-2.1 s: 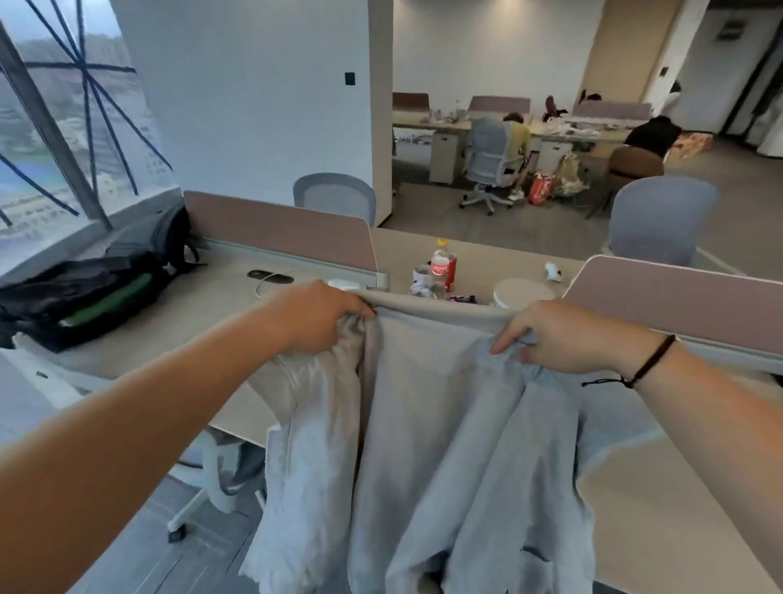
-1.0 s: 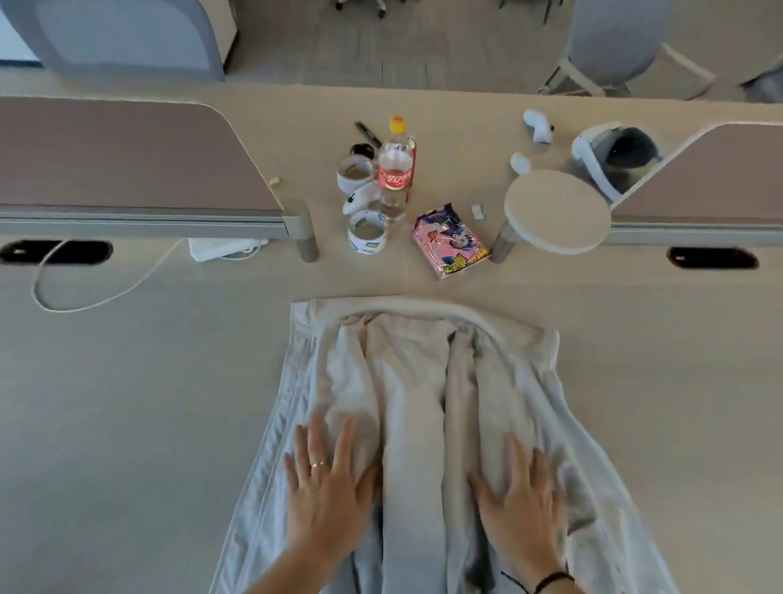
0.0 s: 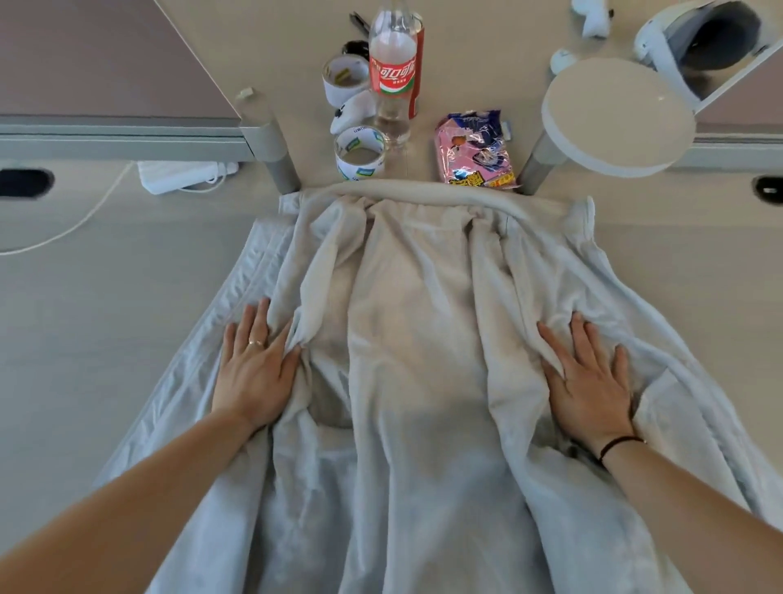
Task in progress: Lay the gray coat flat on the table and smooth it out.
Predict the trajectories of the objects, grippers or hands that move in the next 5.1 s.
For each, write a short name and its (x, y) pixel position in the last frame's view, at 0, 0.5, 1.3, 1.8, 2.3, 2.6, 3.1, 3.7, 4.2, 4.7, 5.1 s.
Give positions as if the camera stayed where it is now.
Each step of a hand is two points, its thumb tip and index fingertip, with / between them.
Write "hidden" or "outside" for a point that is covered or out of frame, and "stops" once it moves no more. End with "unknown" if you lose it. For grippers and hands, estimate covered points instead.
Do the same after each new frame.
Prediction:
light gray zip-up coat: (422, 398) (425, 441) (396, 478) (334, 548) outside (482, 531) (523, 585) (426, 500) (297, 472) (231, 433) (212, 433)
left hand: (294, 345)/(287, 309) (288, 397)/(257, 352) outside/(16, 562) outside outside outside outside (182, 505)/(185, 463) (48, 452)/(46, 465) outside outside
right hand: (552, 366)/(544, 326) (518, 398)/(530, 351) (284, 556)/(290, 477) outside/(223, 534) outside outside outside/(527, 587) (247, 504)/(242, 455) (185, 366)/(193, 357) (142, 302)/(157, 279) (70, 475)/(54, 393)

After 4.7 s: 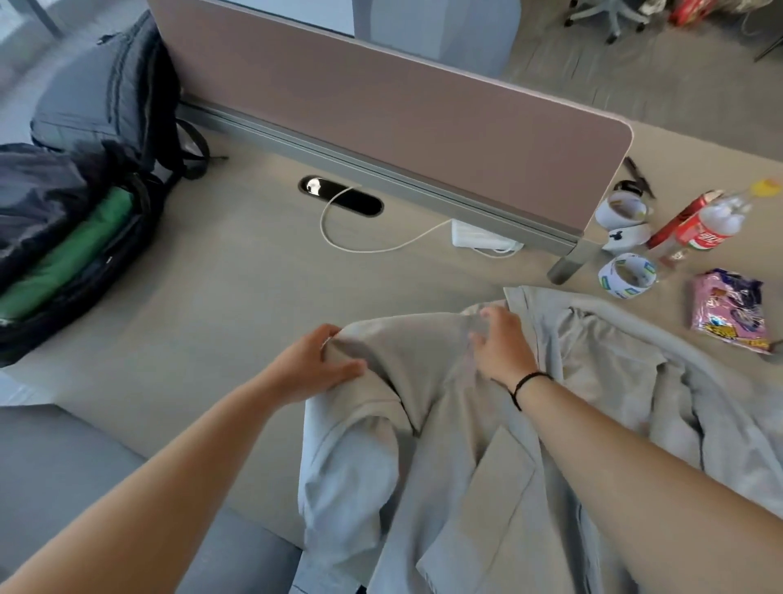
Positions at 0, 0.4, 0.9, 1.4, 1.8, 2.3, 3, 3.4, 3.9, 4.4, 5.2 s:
light gray zip-up coat: (557, 472) (544, 465) (540, 455) (517, 444) (515, 444) (539, 457) (587, 468) (621, 455) (624, 448) (710, 491) (634, 453)
left hand: (365, 365)/(348, 336) (373, 427)/(324, 354) (270, 382)/(292, 345) (232, 427)/(240, 408) (359, 388)/(351, 349) (488, 375)/(475, 333) (567, 337)/(534, 329) (607, 329)/(595, 306) (628, 313)/(616, 318) (661, 331)/(656, 340) (662, 357)/(645, 325)
right hand: (470, 334)/(476, 319) (387, 439)/(395, 374) (446, 385)/(433, 338) (395, 424)/(397, 398) (389, 405)/(389, 374) (538, 379)/(539, 348) (617, 439)/(636, 407) (747, 419)/(745, 403) (722, 393)/(741, 401) outside (753, 397)/(755, 400)

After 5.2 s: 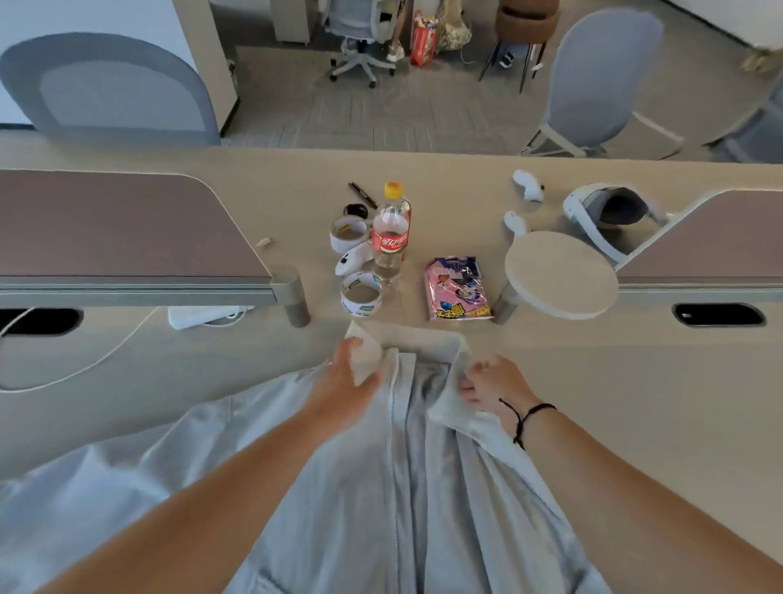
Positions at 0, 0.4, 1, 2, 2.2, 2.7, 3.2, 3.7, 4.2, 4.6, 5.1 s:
light gray zip-up coat: (385, 484) (382, 531) (373, 535) outside outside outside outside outside outside outside outside
left hand: (378, 370)/(361, 343) (367, 472)/(354, 419) (311, 563)/(288, 508) outside outside outside outside outside outside outside outside
right hand: (470, 369)/(469, 372) (469, 478)/(476, 432) outside/(356, 520) outside outside outside outside outside outside outside outside

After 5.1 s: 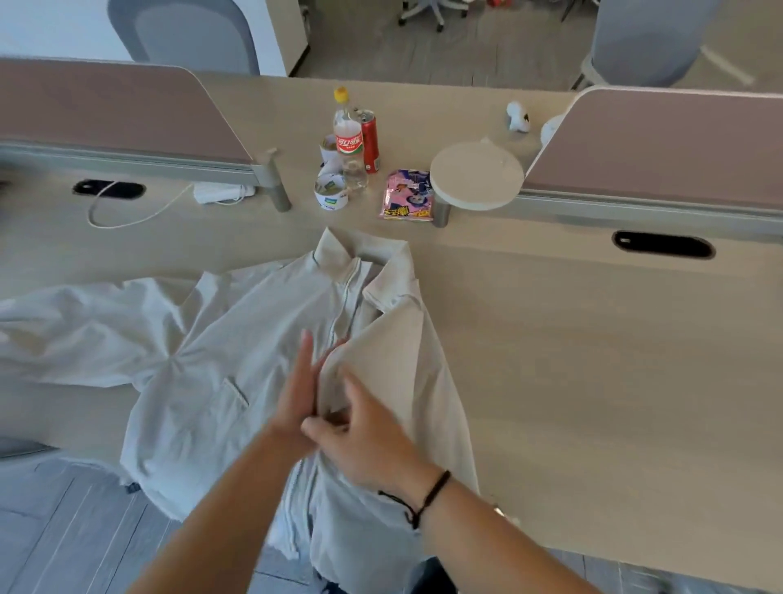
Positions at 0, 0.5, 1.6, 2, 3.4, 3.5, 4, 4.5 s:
light gray zip-up coat: (288, 386) (281, 393) (384, 386) (394, 395) (317, 428) (311, 426) (347, 403) (363, 389)
left hand: (317, 337)/(361, 353) (262, 451)/(276, 426) (413, 429)/(339, 400) (513, 476)/(484, 463) outside outside (240, 585)/(232, 569) (351, 504)/(324, 474)
right hand: (311, 416)/(330, 378) (445, 451)/(460, 464) (543, 451)/(551, 406) (547, 444)/(557, 398) (345, 509)/(315, 436) (360, 481)/(365, 410) (453, 410)/(484, 371) (448, 393)/(460, 359)

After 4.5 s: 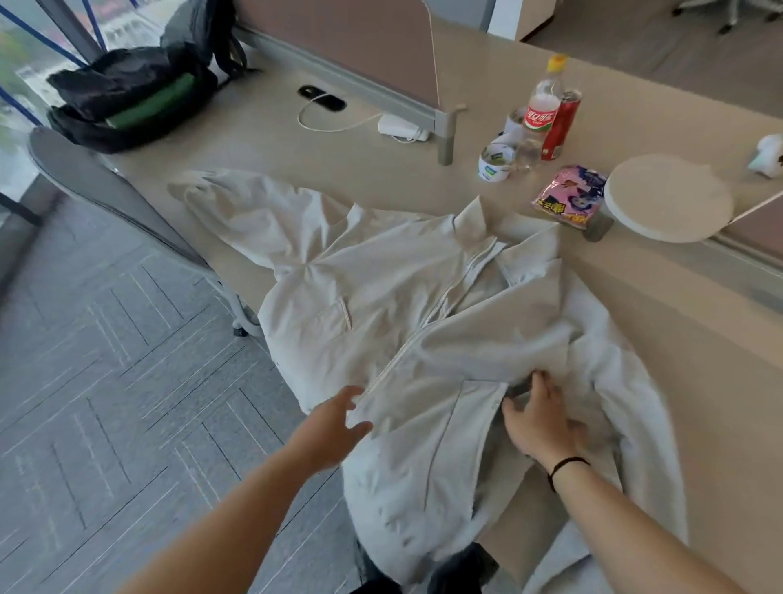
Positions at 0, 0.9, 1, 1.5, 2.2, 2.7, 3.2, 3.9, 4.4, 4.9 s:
light gray zip-up coat: (428, 343) (417, 337) (411, 335) (432, 305) (457, 269) (454, 282) (439, 299) (434, 262) (407, 268) (386, 284)
left hand: (370, 424)/(363, 389) (399, 354)/(412, 335) (406, 333)/(420, 310) (447, 246)/(468, 229) (495, 196)/(487, 200) (499, 207)/(491, 196) (414, 295)/(422, 265) (443, 223)/(452, 197) (385, 254)/(395, 229) (288, 299)/(290, 271)
right hand: (504, 393)/(535, 372) (458, 371)/(476, 361) (462, 345)/(481, 332) (518, 252)/(510, 233) (522, 208)/(524, 213) (509, 232)/(543, 217) (450, 328)/(485, 328) (469, 254)/(502, 247) (413, 293)/(452, 288) (387, 390)/(429, 377)

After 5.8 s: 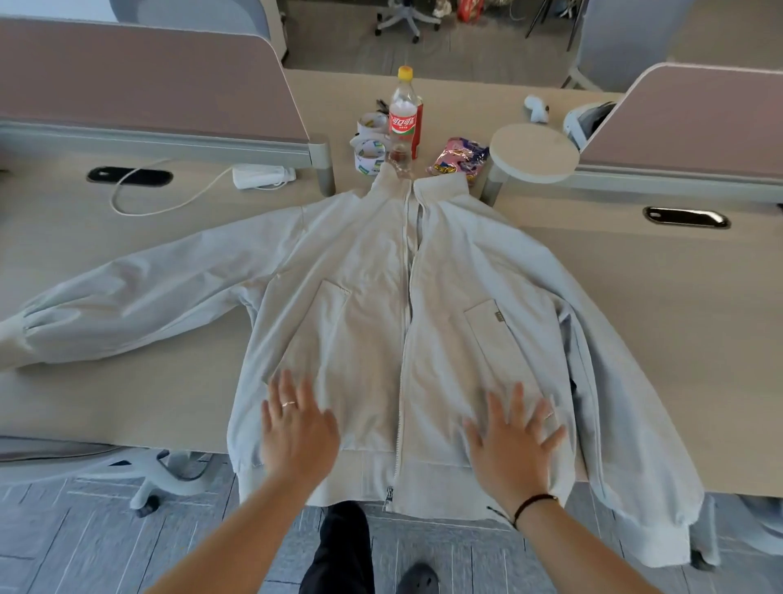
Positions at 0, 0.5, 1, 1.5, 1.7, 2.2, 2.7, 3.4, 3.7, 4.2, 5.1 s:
light gray zip-up coat: (404, 343) (403, 343) (404, 346) (399, 303) (401, 292) (405, 281) (404, 270) (406, 272) (406, 272) (407, 263) (426, 294)
left hand: (326, 408)/(300, 371) (366, 462)/(369, 417) (371, 482)/(374, 446) (375, 256)/(365, 228) (382, 221)/(364, 195) (400, 230)/(389, 204) (371, 185)/(389, 186) (390, 186)/(373, 179) (404, 195)/(406, 190) (407, 198)/(407, 184) (420, 270)/(410, 220)
right hand: (469, 418)/(490, 385) (425, 443)/(448, 397) (442, 456)/(453, 415) (424, 282)/(440, 260) (418, 233)/(428, 220) (435, 208)/(439, 208) (424, 210)/(415, 210) (417, 223)/(431, 205) (428, 205)/(432, 211) (416, 205)/(420, 209) (552, 333)/(560, 310)

